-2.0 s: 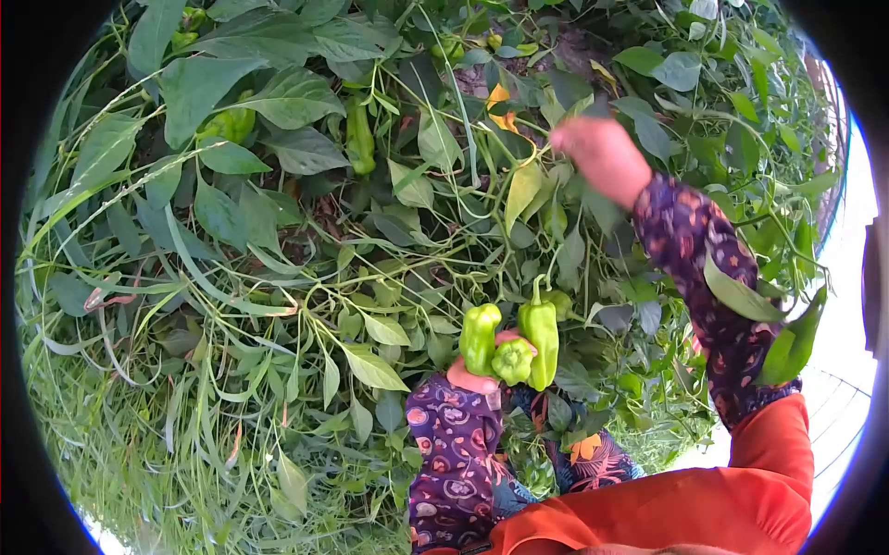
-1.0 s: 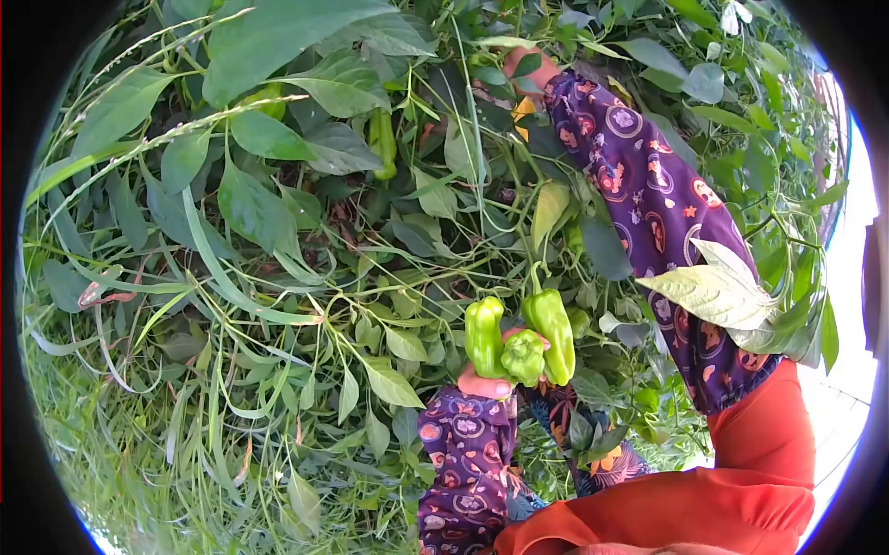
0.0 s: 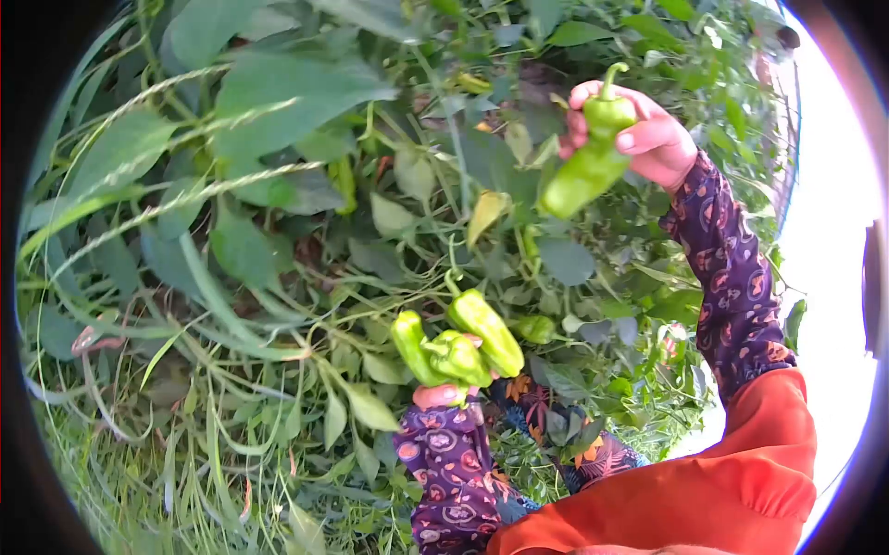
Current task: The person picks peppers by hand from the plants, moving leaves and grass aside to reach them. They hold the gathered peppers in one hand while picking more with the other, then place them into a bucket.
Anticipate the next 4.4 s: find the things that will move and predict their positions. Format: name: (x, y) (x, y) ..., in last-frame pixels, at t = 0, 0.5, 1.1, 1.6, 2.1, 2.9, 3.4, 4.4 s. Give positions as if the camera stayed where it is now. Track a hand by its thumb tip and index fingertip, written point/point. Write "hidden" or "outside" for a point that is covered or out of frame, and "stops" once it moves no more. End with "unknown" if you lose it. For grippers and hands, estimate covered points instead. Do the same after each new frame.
long green pepper with curved stem: (488, 332) (487, 332) (481, 334) (511, 362) outside hidden hidden hidden
ridged green pepper: (457, 358) (457, 361) (456, 364) (484, 383) outside hidden hidden hidden
short green pepper: (415, 347) (416, 348) (414, 353) (448, 367) outside hidden hidden hidden
bent green pepper: (589, 160) (393, 197) (387, 202) (585, 230) hidden hidden hidden hidden
large green pepper with leafy stem: (342, 180) (342, 180) (456, 163) (589, 160) hidden hidden hidden hidden
left hand: (445, 394)/(472, 336) (443, 395)/(471, 338) (430, 394)/(454, 339) (461, 408)/(486, 347) outside unknown
right hand: (632, 140)/(564, 101) (361, 150)/(362, 151) (368, 156)/(390, 150) (593, 199)/(579, 172) (800, 467)/(793, 453) unknown

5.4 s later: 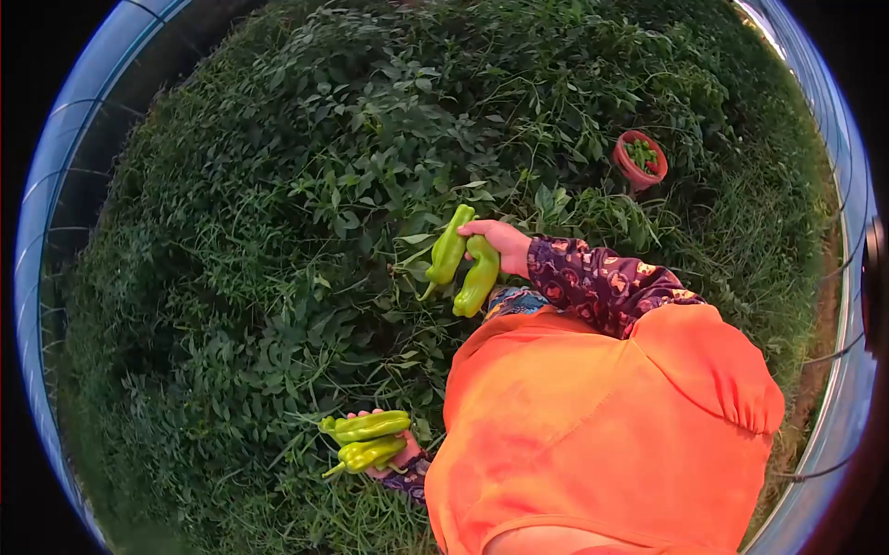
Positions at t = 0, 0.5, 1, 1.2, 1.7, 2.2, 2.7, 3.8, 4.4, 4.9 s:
long green pepper with curved stem: (371, 426) (356, 320) (382, 292) (387, 295) (385, 287) (422, 268) (498, 258) (627, 167) stops
ridged green pepper: (371, 454) (379, 317) (422, 273) (430, 274) (430, 266) (472, 237) (520, 231) (576, 201) (657, 148) (657, 148)
short green pepper: (338, 430) hidden hidden hidden hidden hidden (454, 240) (452, 257) (433, 282) (548, 232)
bent green pepper: (476, 277) (576, 237) (654, 178) (648, 169) (625, 202) (669, 146) (669, 146) hidden hidden hidden
large green pepper with leafy stem: (450, 246) (585, 209) (669, 158) (661, 143) (654, 151) (654, 151) (654, 151) hidden hidden hidden
left hand: (351, 448)/(348, 417) (363, 324)/(372, 291) (402, 285)/(411, 255) (410, 287)/(418, 256) (412, 276)/(416, 253) (451, 244)/(460, 229) (500, 232)/(507, 220) (502, 242)/(501, 227) (464, 258)/(466, 256) (494, 259)/(488, 245)
right hand: (463, 228)/(461, 233) (585, 218)/(582, 221) (670, 171)/(668, 173) (664, 162)/(661, 165) (647, 212)/(640, 210) (559, 190)/(550, 187) (550, 219)/(540, 221) (576, 189)/(571, 192) (545, 207)/(540, 212) (572, 201)/(567, 209)

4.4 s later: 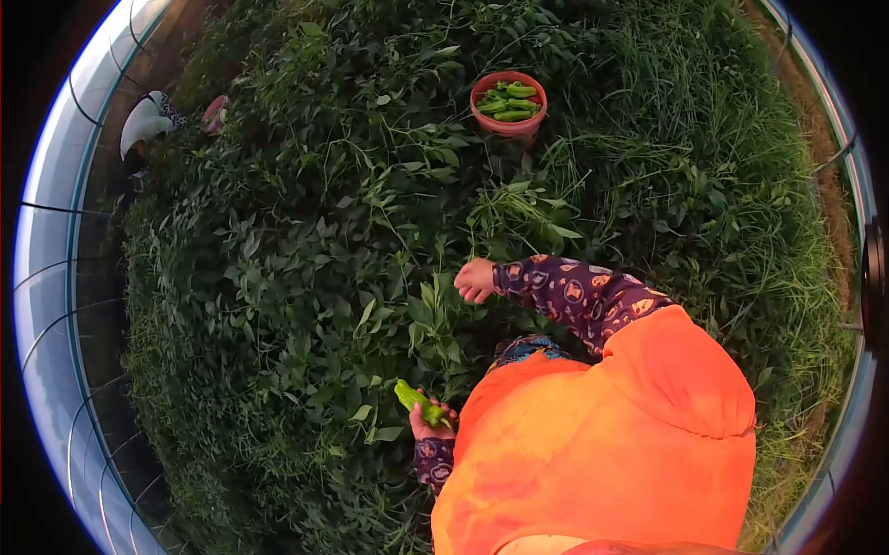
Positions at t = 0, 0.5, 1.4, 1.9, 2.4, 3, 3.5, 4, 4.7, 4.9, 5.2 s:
short green pepper: (421, 404) (487, 257) (537, 99) (537, 99) hidden hidden hidden hidden hidden hidden hidden
left hand: (418, 403)/(420, 391) (442, 385)/(430, 368) (436, 427)/(435, 422) (421, 453)/(423, 447) (444, 495)/(446, 489) (500, 497)/(501, 494) (557, 441)/(563, 441) (566, 415)/(572, 415) (564, 466)/(559, 465) (588, 448)/(587, 446) (621, 426)/(623, 425)
right hand: (454, 278)/(455, 282) (475, 250)/(477, 257) (523, 297)/(525, 300) (509, 310)/(509, 312) (470, 377)/(471, 374) (421, 403)/(421, 398) (388, 376)/(384, 374) (361, 398)/(364, 395) (422, 358)/(418, 357) (447, 441)/(445, 436) (490, 456)/(487, 452)

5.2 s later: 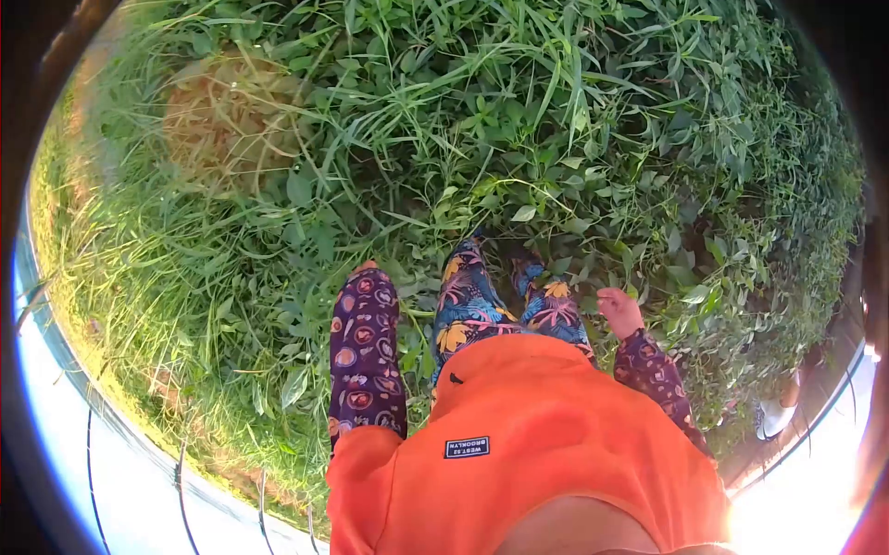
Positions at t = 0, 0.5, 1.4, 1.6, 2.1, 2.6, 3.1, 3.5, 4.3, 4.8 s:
left hand: (384, 276)/(379, 271) (489, 239)/(482, 230) (568, 302)/(568, 282) (563, 305)/(564, 284) (510, 221)/(511, 214) (510, 138)/(511, 128) (493, 224)/(490, 209) (508, 250)/(505, 231) (508, 236)/(511, 231) (469, 249)/(451, 245)
right hand: (602, 300)/(601, 292) (584, 302)/(581, 297) (533, 193)/(524, 182) (507, 162)/(501, 145) (566, 197)/(568, 195) (567, 212)/(568, 210) (559, 187)/(557, 172) (510, 203)/(511, 202) (553, 234)/(549, 215) (530, 233)/(534, 233)

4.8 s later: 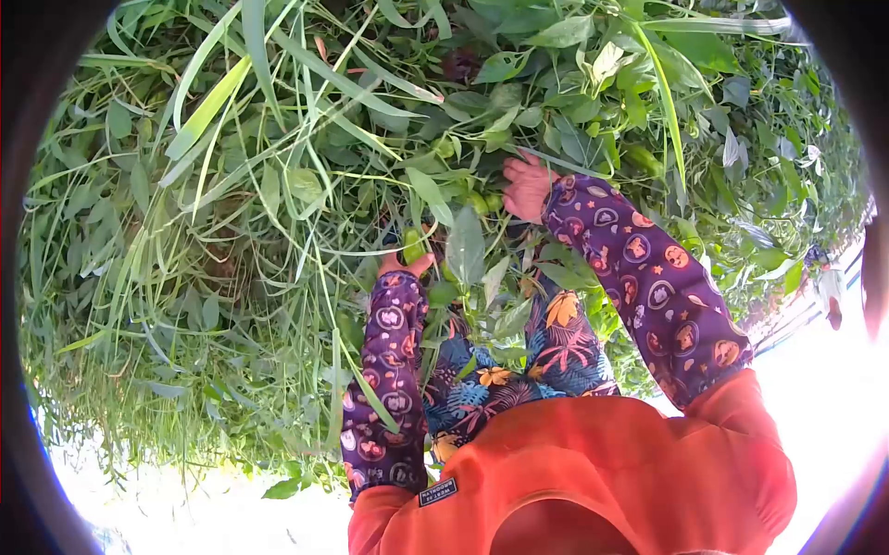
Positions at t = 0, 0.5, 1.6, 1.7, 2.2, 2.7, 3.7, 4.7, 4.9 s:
small green pepper: (413, 247) (440, 288) (405, 342) (419, 376) (367, 359) (462, 215) hidden (201, 360) (198, 373)
left hand: (425, 257)/(399, 251) (474, 299)/(462, 288) (419, 328)/(406, 317) (440, 366)/(420, 352) (361, 351)/(369, 332) (453, 208)/(463, 194) (155, 62)/(139, 56) (211, 346)/(191, 340) (205, 358)/(193, 355)
right hand: (509, 201)/(516, 196) (568, 211)/(574, 205) (572, 204)/(574, 198) (567, 208)/(573, 203) (577, 209)/(572, 196) (601, 207)/(598, 195) (585, 178)/(578, 168) (127, 300)/(111, 275) (203, 272)/(192, 256)

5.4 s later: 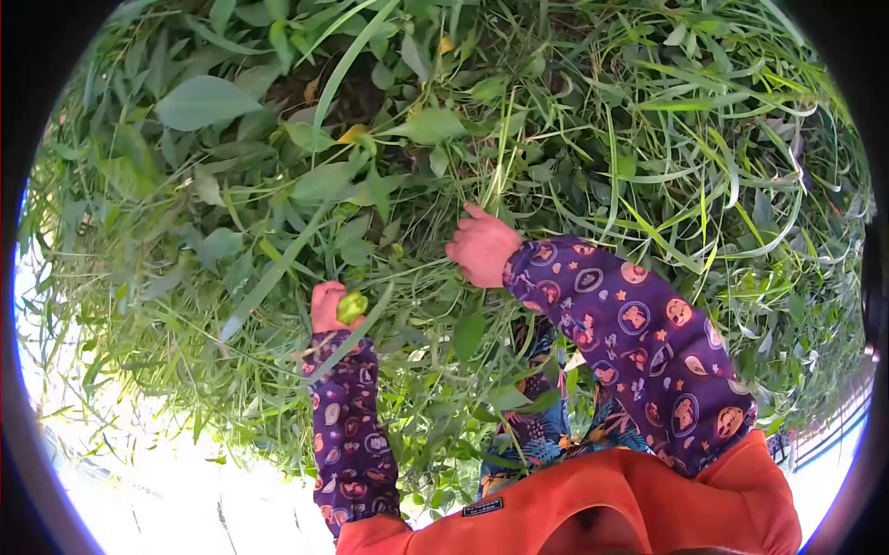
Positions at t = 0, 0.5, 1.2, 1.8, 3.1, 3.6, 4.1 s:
small green pepper: (351, 307) (373, 301) (399, 295) hidden (421, 287) (554, 347) (555, 344)
left hand: (360, 309)/(344, 292) (330, 300)/(311, 267) (394, 305)/(393, 269) (332, 230)/(319, 213) (427, 293)/(413, 263) (568, 363)/(569, 338) (565, 350)/(564, 328)
right hand: (473, 266)/(466, 256) (578, 309)/(579, 302) (590, 311)/(580, 296) (581, 297)/(581, 292) (565, 308)/(557, 295) (307, 80)/(271, 71) (552, 69)/(557, 61)

